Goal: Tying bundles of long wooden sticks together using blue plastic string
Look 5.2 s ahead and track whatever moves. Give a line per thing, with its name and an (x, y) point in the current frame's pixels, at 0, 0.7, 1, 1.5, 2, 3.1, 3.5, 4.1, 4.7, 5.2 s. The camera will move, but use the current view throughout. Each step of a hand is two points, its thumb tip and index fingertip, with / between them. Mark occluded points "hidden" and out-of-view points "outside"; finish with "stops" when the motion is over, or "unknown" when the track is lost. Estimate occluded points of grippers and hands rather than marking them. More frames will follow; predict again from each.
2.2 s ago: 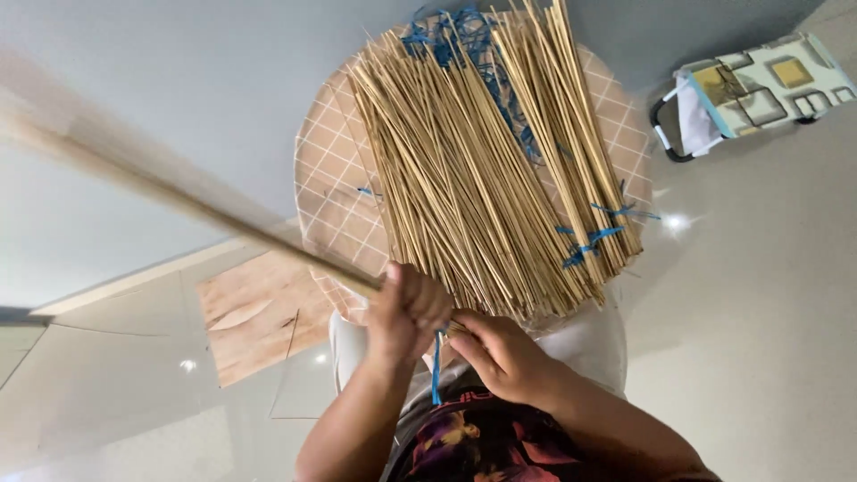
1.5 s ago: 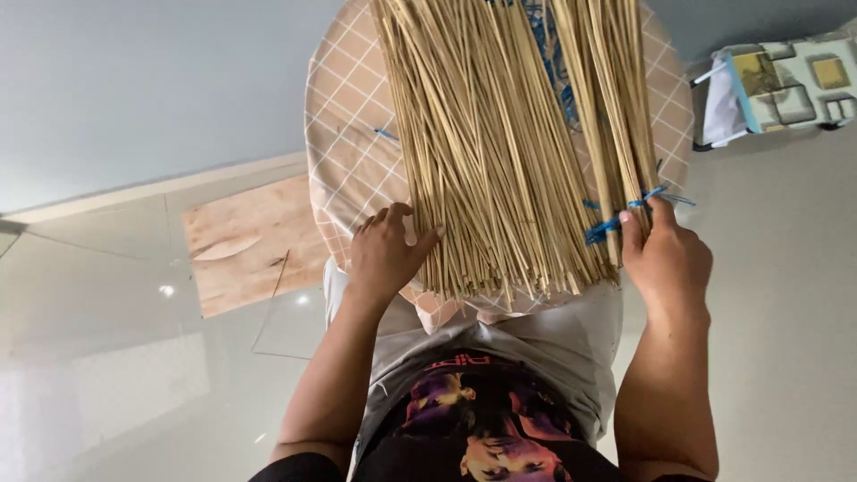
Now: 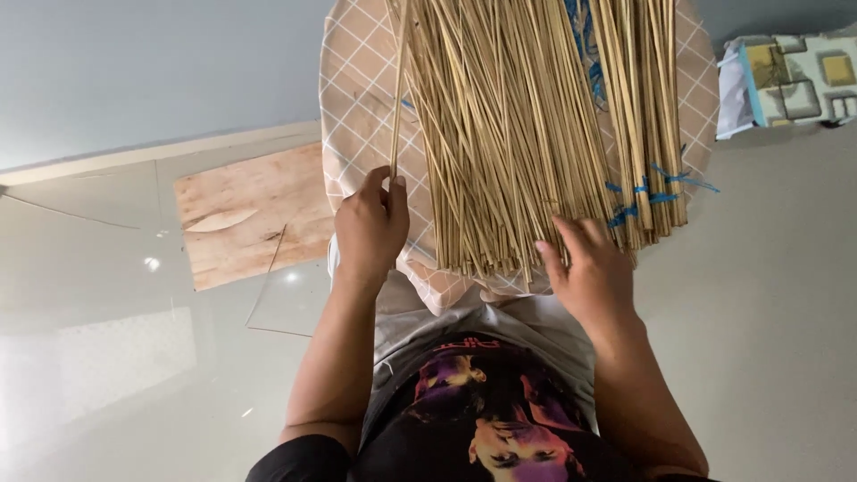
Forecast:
bunch of long wooden sticks: (400, 87) (397, 97) (375, 97) (398, 102) (376, 97) (243, 72) (494, 70) (342, 58) (507, 57) (326, 38)
left hand: (396, 184)/(392, 175) (393, 176)/(402, 169) (379, 172)/(387, 168) (394, 183)/(402, 176) (389, 176)/(396, 164) (314, 149)/(330, 184) (476, 197)/(475, 200) (389, 158)/(406, 154) (481, 206)/(455, 200) (382, 136)/(392, 145)
right hand: (541, 244)/(556, 220) (576, 274)/(580, 263) (581, 274)/(584, 260) (566, 241)/(570, 228) (588, 290)/(600, 267) (555, 150)/(549, 148) (465, 181)/(461, 177) (522, 169)/(529, 177) (502, 153)/(494, 136) (531, 163)/(543, 163)

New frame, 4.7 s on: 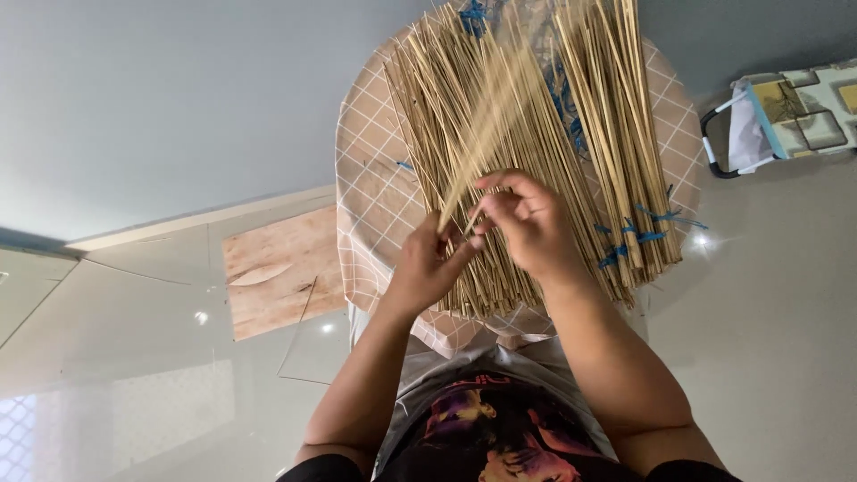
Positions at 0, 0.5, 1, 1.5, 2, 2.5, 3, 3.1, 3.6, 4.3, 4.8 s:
bunch of long wooden sticks: (489, 118) (337, 111) (374, 110) (365, 123) (353, 113) (402, 112) (307, 123) (286, 125) (391, 112) (235, 143) (311, 112)
left hand: (476, 245)/(453, 240) (385, 187)/(395, 194) (413, 189)/(412, 218) (416, 209)/(428, 211) (397, 191)/(398, 218) (445, 209)/(455, 221) (386, 196)/(396, 228) (381, 197)/(392, 229) (465, 227)/(452, 230) (388, 189)/(388, 225) (419, 207)/(416, 226)
right hand: (489, 197)/(481, 183) (522, 205)/(534, 204) (532, 178)/(532, 173) (489, 199)/(504, 190) (535, 198)/(536, 192) (450, 229)/(452, 234) (539, 211)/(547, 209) (544, 204)/(547, 205) (509, 204)/(503, 189) (546, 208)/(556, 205) (536, 194)/(535, 187)

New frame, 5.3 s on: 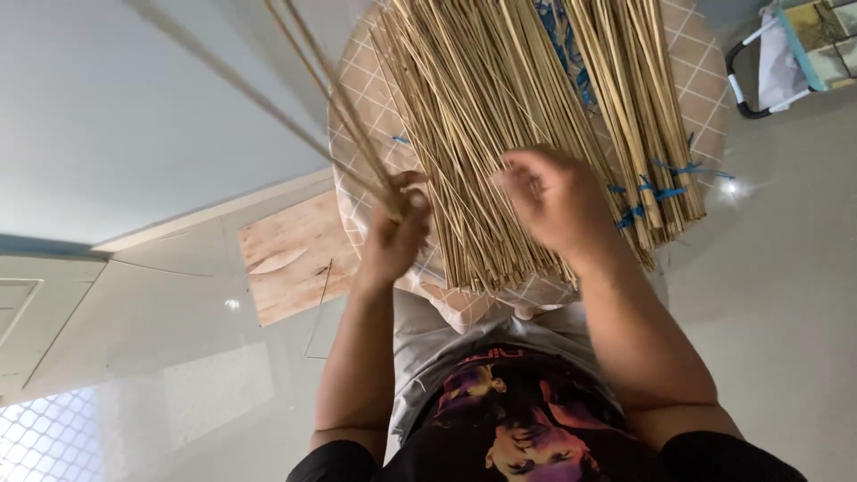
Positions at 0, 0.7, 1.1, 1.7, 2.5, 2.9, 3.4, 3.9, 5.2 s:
bunch of long wooden sticks: (324, 110) (270, 88) (364, 87) (265, 92) (424, 80) (497, 70) (395, 78) (403, 73) (257, 174)
left hand: (420, 198)/(424, 178) (407, 181)/(409, 205) (445, 201)/(450, 224) (383, 172)/(393, 206) (462, 208)/(450, 221) (474, 224)/(449, 210) (431, 226)/(405, 186) (438, 228)/(457, 212) (376, 186)/(397, 235)
right hand: (502, 172)/(507, 160) (565, 137)/(570, 118) (444, 191)/(445, 169) (565, 173)/(571, 172) (430, 191)/(438, 168) (444, 144)/(453, 187) (374, 177)/(405, 210) (384, 176)/(402, 177) (467, 249)/(472, 239)

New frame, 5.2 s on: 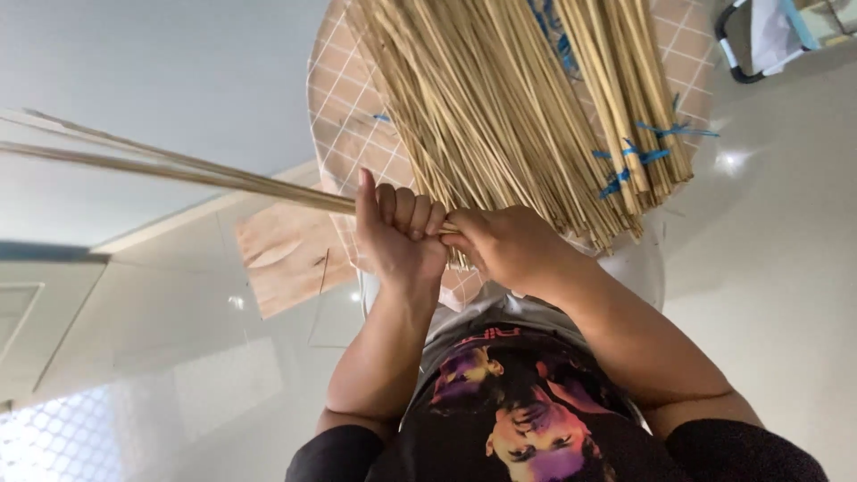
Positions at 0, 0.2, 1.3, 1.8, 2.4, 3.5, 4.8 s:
bunch of long wooden sticks: (228, 177) (212, 180) (208, 170) (316, 293) (288, 274) (303, 268) (380, 313)
piece of blue plastic string: hidden hidden hidden hidden hidden outside (474, 260)
left hand: (355, 181)/(380, 230) (362, 195)/(391, 241) (418, 244)/(422, 279) (484, 275)/(467, 267) (399, 185)/(385, 194) (398, 178)/(385, 189) (482, 257)/(488, 217)
right hand: (452, 240)/(458, 230) (460, 249)/(450, 258) (471, 293)/(484, 316) (490, 269)/(505, 266) (517, 3)/(510, 3) outside (512, 263)/(501, 253)

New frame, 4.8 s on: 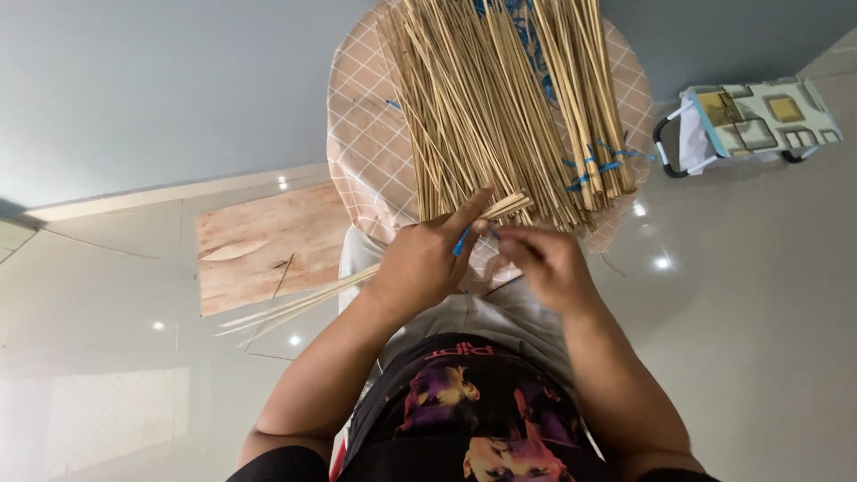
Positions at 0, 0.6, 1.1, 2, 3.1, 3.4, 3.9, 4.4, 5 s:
bunch of long wooden sticks: (368, 274) (370, 276) (346, 284) (373, 340) (491, 125) (471, 135) (466, 155) stops
piece of blue plastic string: (467, 237) (488, 263) (489, 304) (495, 360) (503, 268) (504, 248) (489, 243) (498, 241) (489, 240)
left hand: (480, 230)/(490, 195) (478, 267)/(474, 253) (470, 305)/(470, 302) (484, 340)/(486, 306) (518, 261)/(527, 253) (502, 254)/(515, 240) (493, 246)/(493, 232) (486, 244)/(491, 240) (473, 239)/(476, 239)
right hand: (501, 246)/(492, 237) (495, 243)/(490, 232) (491, 282)/(498, 283) (504, 332)/(507, 340) (508, 272)/(505, 274) (507, 254)/(500, 255) (504, 249)/(500, 244) (509, 247)/(505, 242) (512, 246)/(503, 242)

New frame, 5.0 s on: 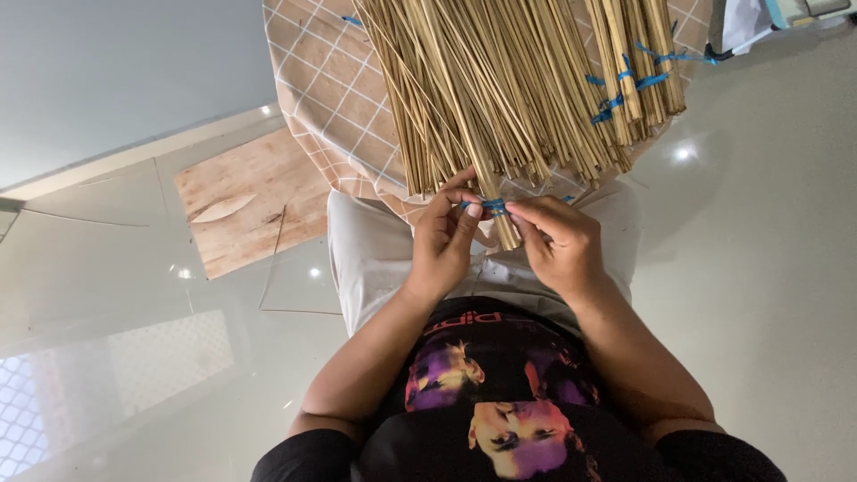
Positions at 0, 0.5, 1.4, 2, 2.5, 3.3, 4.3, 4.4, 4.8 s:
bunch of long wooden sticks: (466, 107) (478, 110) (532, 108) (559, 107) (514, 98) (519, 74) (496, 114) (488, 115) (490, 120)
piece of blue plastic string: (491, 206) (501, 211) (498, 211) (515, 218) (497, 213) hidden (512, 204) (507, 209) hidden
left hand: (473, 207)/(477, 206) (482, 219)/(484, 217) (491, 220)/(495, 217) (517, 228)/(518, 225) (498, 222)/(499, 217) (494, 228)/(497, 222) (502, 218)/(501, 207) (504, 219)/(504, 210) (504, 215)/(512, 202)
right hand: (518, 210)/(508, 207) (518, 205)/(514, 206) (502, 210)/(503, 212) (499, 209)/(504, 196) (507, 221)/(497, 198) (497, 226)/(485, 203) (496, 211)/(508, 188) (494, 218)/(502, 204) (492, 220)/(492, 223)

